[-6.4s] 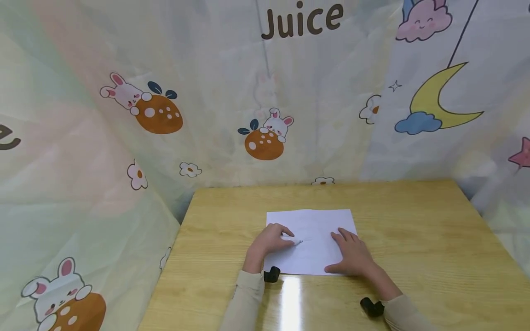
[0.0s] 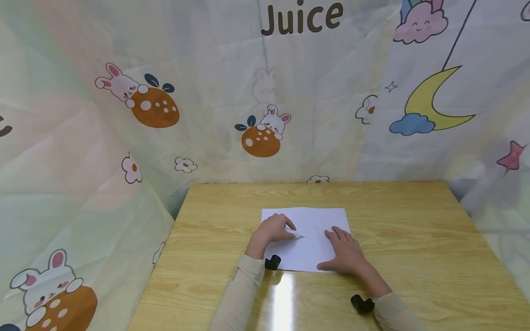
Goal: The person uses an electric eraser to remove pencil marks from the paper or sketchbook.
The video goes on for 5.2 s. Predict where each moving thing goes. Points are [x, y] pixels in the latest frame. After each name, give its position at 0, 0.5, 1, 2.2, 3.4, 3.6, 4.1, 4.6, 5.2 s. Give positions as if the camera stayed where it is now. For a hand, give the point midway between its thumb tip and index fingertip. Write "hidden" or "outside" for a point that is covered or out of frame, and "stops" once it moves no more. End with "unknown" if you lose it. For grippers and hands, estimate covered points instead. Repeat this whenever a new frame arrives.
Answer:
white electric eraser: [291, 232] [294, 233] [294, 233] [295, 232] [296, 237] [290, 237] [283, 238] [271, 231] [250, 226]
left hand: [298, 236] [300, 238] [300, 237] [301, 237] [302, 241] [297, 241] [290, 240] [274, 233] [255, 227]

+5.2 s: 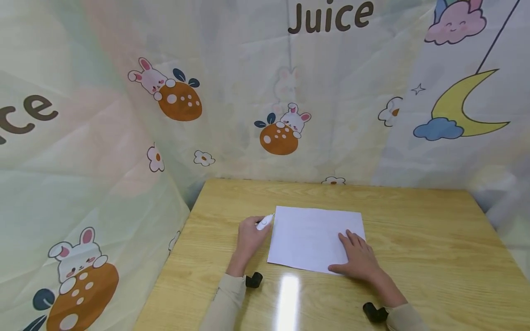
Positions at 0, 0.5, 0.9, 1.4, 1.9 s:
white electric eraser: [264, 222] [246, 213] [244, 210] [245, 214] hidden
left hand: [269, 223] [252, 213] [249, 211] [251, 215] unknown

